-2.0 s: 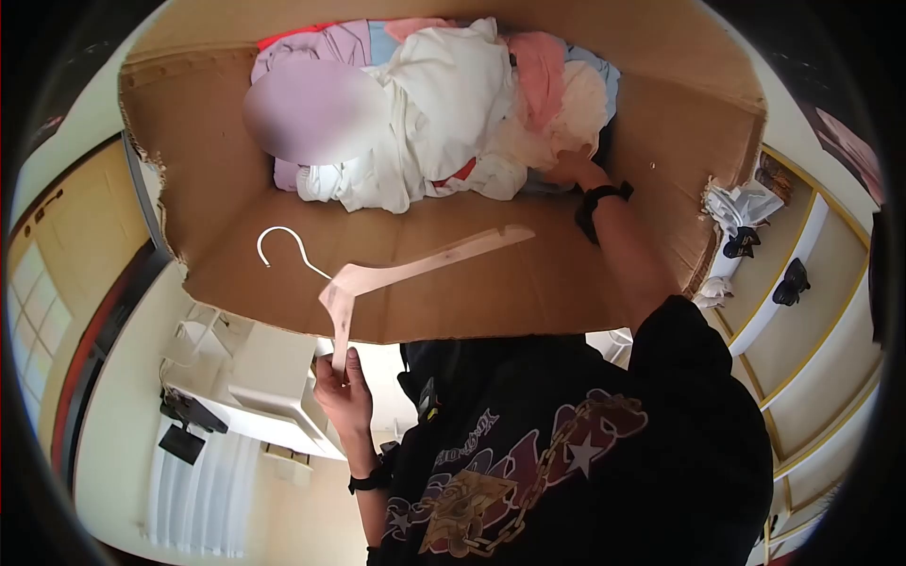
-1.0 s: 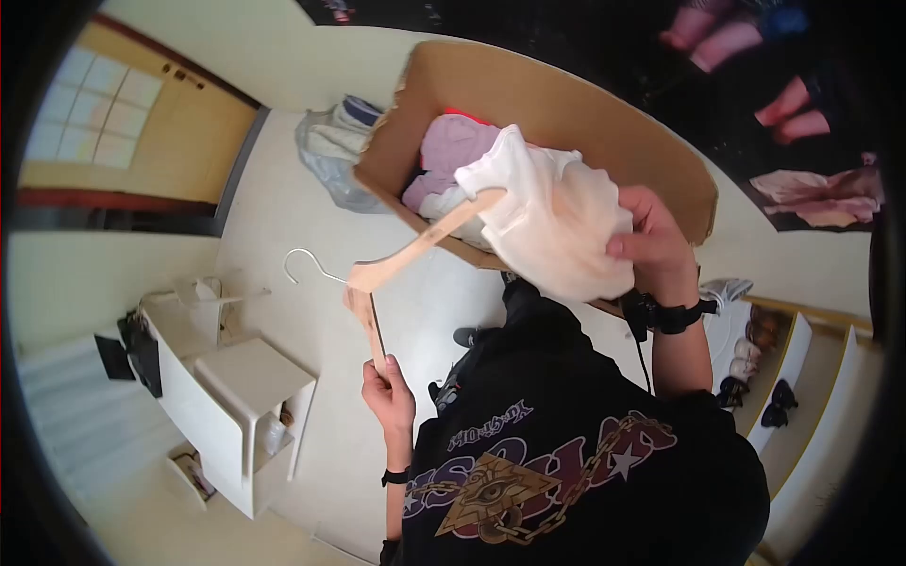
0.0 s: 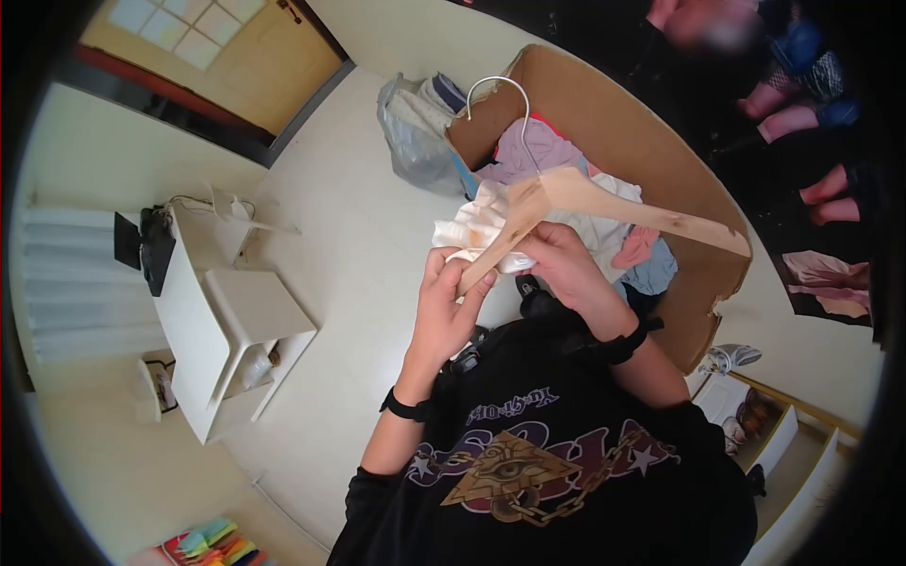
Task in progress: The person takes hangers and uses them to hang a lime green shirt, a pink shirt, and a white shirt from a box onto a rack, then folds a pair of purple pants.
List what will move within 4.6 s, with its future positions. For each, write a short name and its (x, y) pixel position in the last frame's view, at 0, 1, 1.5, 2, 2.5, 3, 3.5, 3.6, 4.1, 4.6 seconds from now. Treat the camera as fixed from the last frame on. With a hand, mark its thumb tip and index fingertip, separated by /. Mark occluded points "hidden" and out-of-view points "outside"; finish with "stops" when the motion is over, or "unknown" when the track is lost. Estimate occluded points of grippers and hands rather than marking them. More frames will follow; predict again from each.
wooden hanger: (552, 191) (566, 191) (568, 251) (588, 198) (372, 272) (352, 298) (442, 275) (431, 242) (418, 283) (427, 324)
cream white shirt: (481, 229) (514, 227) (508, 237) (465, 263) (334, 396) (332, 423) (358, 408) (368, 399) (377, 374) (394, 416)
left hand: (490, 276)/(482, 272) (495, 264)/(484, 259) (493, 298)/(477, 287) (411, 317)/(416, 295) (303, 455)/(294, 449) (316, 479)/(308, 462) (320, 434)/(327, 417) (324, 425)/(331, 406) (328, 397)/(335, 378) (358, 448)/(355, 437)
right hand: (510, 233)/(496, 236) (605, 315)/(595, 269) (606, 260)/(610, 234) (560, 257)/(568, 237) (388, 348)/(402, 323) (372, 355)/(385, 332) (441, 305)/(454, 303) (430, 266)/(432, 283) (417, 318)/(402, 314) (442, 350)/(434, 341)

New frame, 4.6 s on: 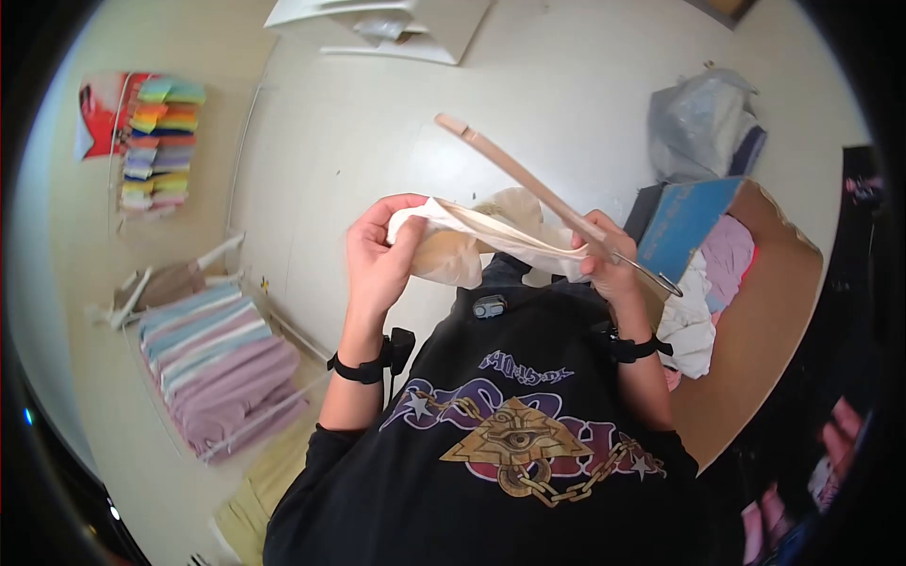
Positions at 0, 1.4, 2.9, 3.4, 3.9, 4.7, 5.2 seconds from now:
wooden hanger: (595, 238) (273, 241) (167, 223) (156, 238) (150, 219) (138, 228) (117, 220)
cream white shirt: (474, 238) (305, 278) (192, 230) (179, 245) (170, 225) (153, 227) (133, 227)
left hand: (410, 213)/(421, 201) (270, 327)/(265, 321) (171, 260)/(172, 257) (158, 256)/(159, 256) (155, 238)/(155, 237) (135, 247)/(132, 248) (139, 248)/(137, 250)
right hand: (579, 271)/(571, 244) (264, 229)/(281, 230) (166, 216)/(172, 218) (158, 231)/(161, 234) (151, 216)/(152, 215) (137, 221)/(140, 220) (124, 225)/(124, 224)

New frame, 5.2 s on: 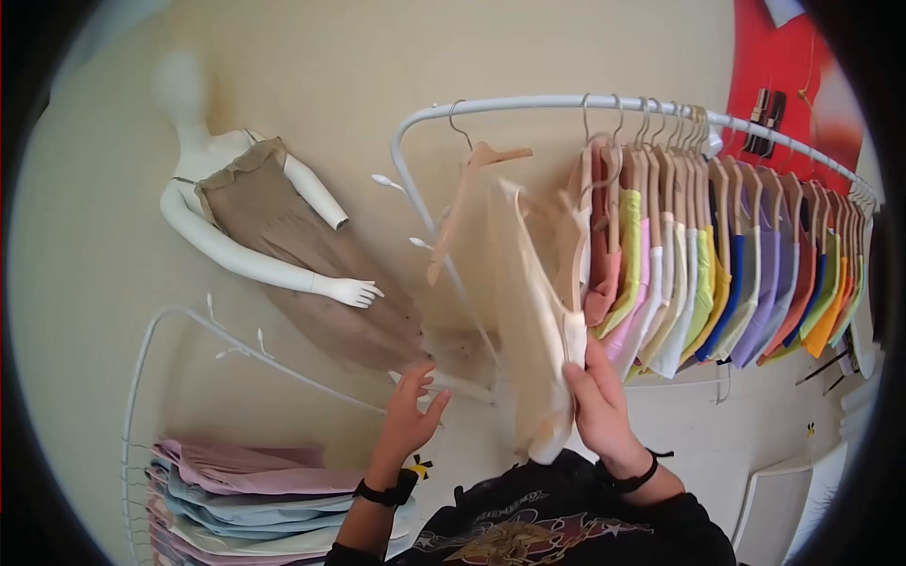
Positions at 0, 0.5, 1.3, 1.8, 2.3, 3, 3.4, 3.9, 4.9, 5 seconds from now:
wooden hanger: (571, 233) (554, 164) (564, 185) (564, 185) hidden hidden hidden hidden hidden hidden
cream white shirt: (531, 333) (554, 280) (521, 278) stops
wooden hanger: (477, 157) (477, 157) (440, 167) (658, 553) hidden hidden hidden hidden hidden hidden
left hand: (445, 395)/(431, 366) (428, 285)/(441, 272) (492, 297)/(511, 267) outside unknown
right hand: (569, 368)/(563, 326) (533, 261)/(547, 231) (568, 523)/(606, 525) outside unknown

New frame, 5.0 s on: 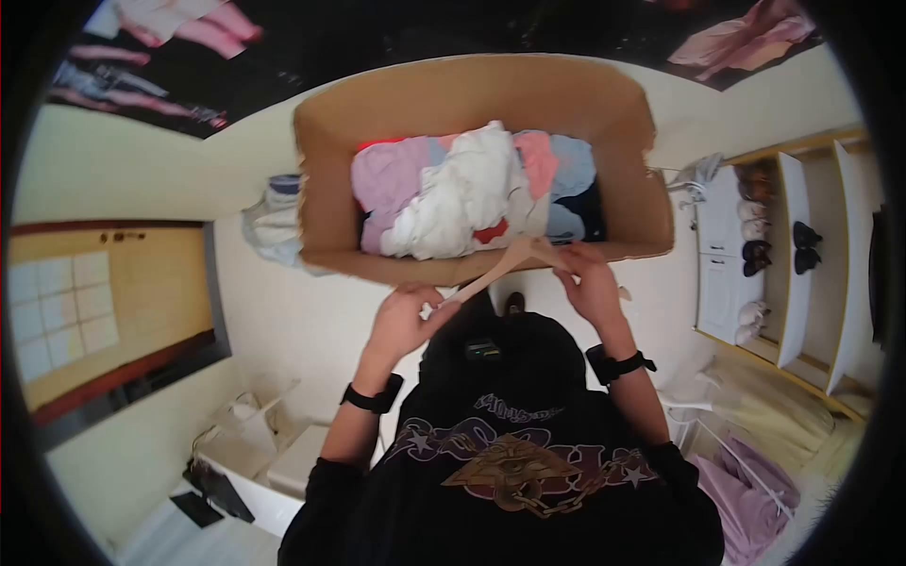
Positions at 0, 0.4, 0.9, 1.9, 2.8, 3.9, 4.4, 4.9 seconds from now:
wooden hanger: (527, 249) (566, 238) (577, 238) (572, 187) (316, 424) (387, 540) outside (386, 559)
pink shirt: (535, 160) (535, 160) (534, 161) (498, 284) (375, 475) (449, 512) (459, 532) (470, 553)
left hand: (451, 309)/(437, 307) (510, 207)/(505, 207) (514, 166)/(517, 157) (518, 356)/(499, 369) (386, 511)/(383, 490) (488, 508)/(484, 503) (467, 516)/(443, 519) outside
right hand: (558, 274)/(560, 255) (593, 261)/(595, 244) (602, 259)/(605, 241) (566, 222)/(547, 249) (368, 449)/(355, 431) (425, 523)/(418, 528) outside (411, 550)/(413, 548)

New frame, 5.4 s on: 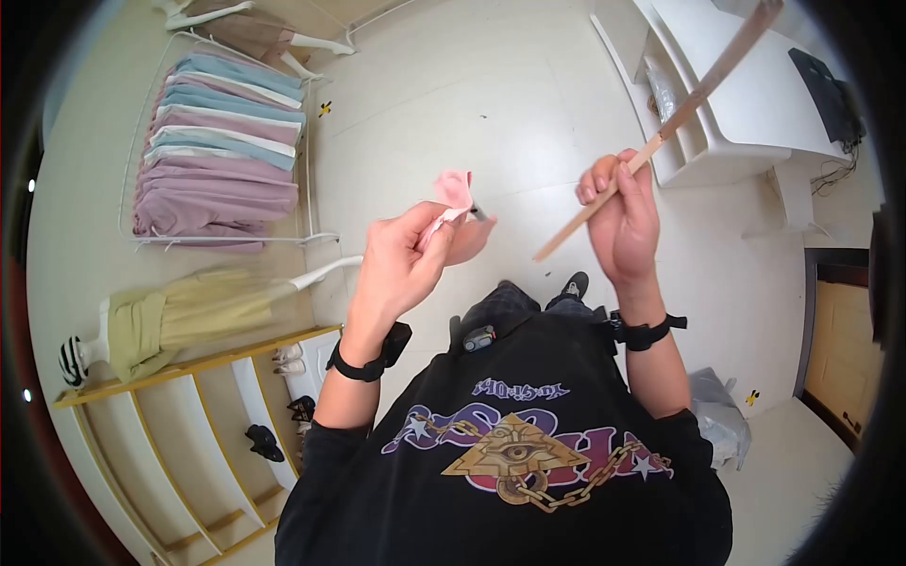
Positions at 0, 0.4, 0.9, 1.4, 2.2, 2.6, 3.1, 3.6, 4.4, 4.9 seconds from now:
wooden hanger: (644, 153) (579, 94) (484, 66) (385, 28) outside outside outside outside stops
pink shirt: (460, 219) (480, 171) (406, 88) (355, 69) (303, 14) outside outside outside stops
left hand: (443, 224)/(448, 223) (454, 137)/(468, 145) (348, 61)/(361, 65) (302, 80)/(303, 78) (285, 23)/(276, 21) (268, 10)/(271, 11) (258, 13)/(254, 10) (239, 7)/(239, 7) outside outside
right hand: (624, 168)/(621, 155) (533, 116)/(531, 107) (478, 72)/(485, 67) (414, 41)/(415, 39) outside outside outside outside outside outside

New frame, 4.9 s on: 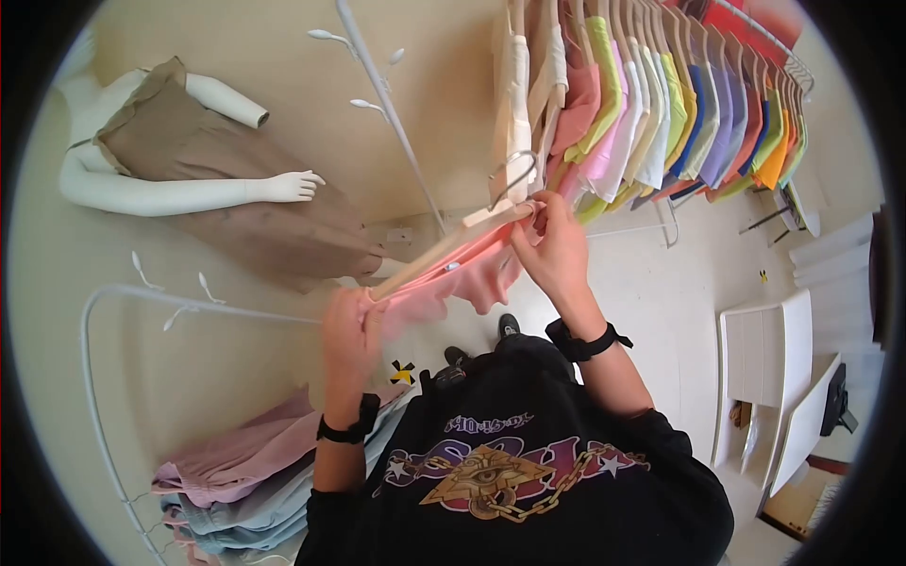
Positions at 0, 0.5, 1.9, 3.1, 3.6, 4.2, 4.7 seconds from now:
wooden hanger: (481, 222) (498, 251) (474, 243) (410, 272) (397, 282) (452, 168) outside
pink shirt: (453, 283) (462, 301) (455, 284) (422, 278) (422, 284) (440, 223) (468, 100)
left hand: (380, 304)/(368, 297) (417, 322)/(409, 314) (388, 302)/(381, 289) (459, 296)/(455, 291) (424, 294)/(425, 292) (428, 284)/(427, 284) (402, 312)/(403, 315)
right hand: (515, 229)/(534, 201) (524, 242)/(524, 233) (534, 266)/(528, 249) (474, 294)/(462, 276) (466, 298)/(456, 284) (515, 225)/(499, 221) (499, 45)/(499, 14)

